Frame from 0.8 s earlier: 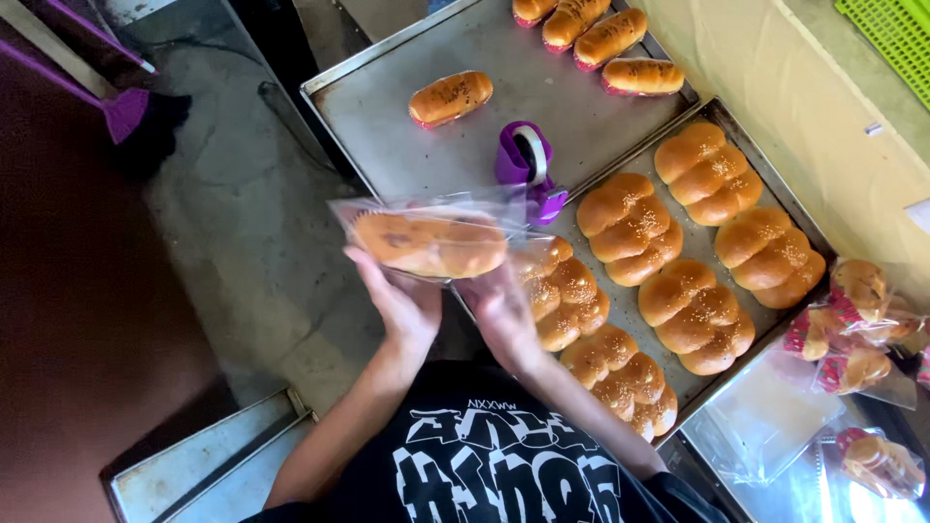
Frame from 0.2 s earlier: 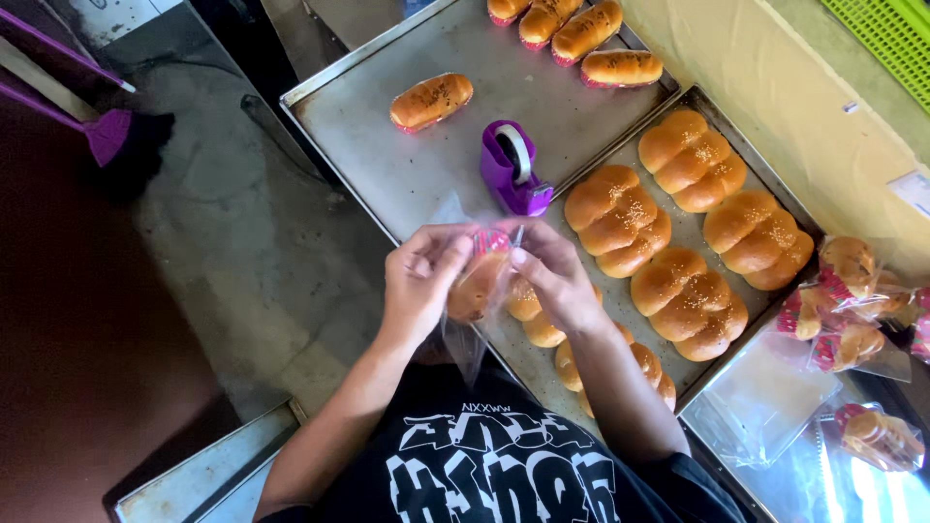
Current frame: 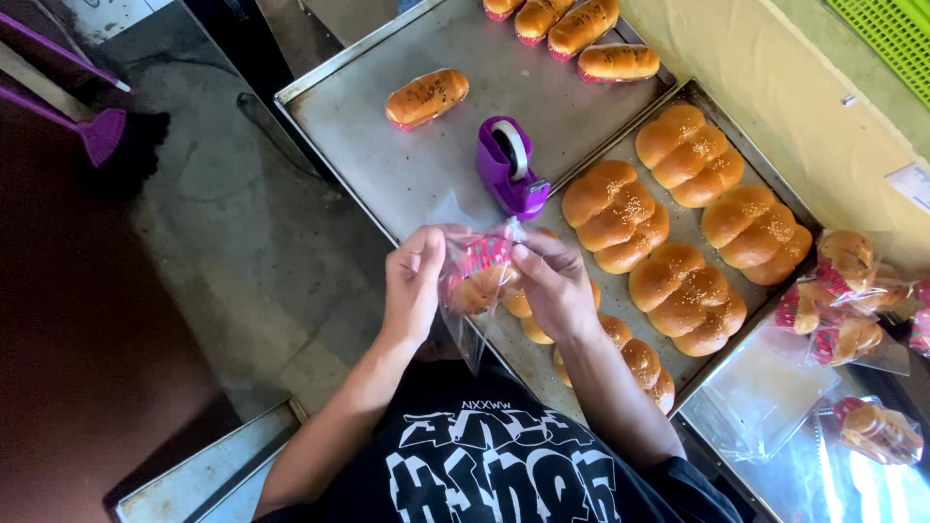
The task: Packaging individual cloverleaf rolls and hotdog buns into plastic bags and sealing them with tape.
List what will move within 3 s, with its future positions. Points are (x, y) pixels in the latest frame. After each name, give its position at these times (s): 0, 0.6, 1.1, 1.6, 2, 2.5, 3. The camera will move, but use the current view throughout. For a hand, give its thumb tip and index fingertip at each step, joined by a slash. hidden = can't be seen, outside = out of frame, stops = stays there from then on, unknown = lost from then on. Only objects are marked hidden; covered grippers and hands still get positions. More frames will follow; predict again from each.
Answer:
hotdog bun in clear plastic bag: (477, 279) (479, 291) (498, 310) (491, 311) (493, 319) (487, 327) (483, 342)
left hand: (444, 244)/(468, 234) (480, 263)/(466, 250) (511, 289)/(500, 270) (464, 254)/(475, 256) (474, 260)/(491, 275) (488, 274)/(486, 286) (474, 281)/(484, 294)
right hand: (511, 250)/(502, 232) (546, 256)/(513, 250) (526, 259)/(520, 271) (523, 277)/(511, 272) (512, 269)/(498, 266) (522, 272)/(497, 263) (503, 298)/(485, 288)

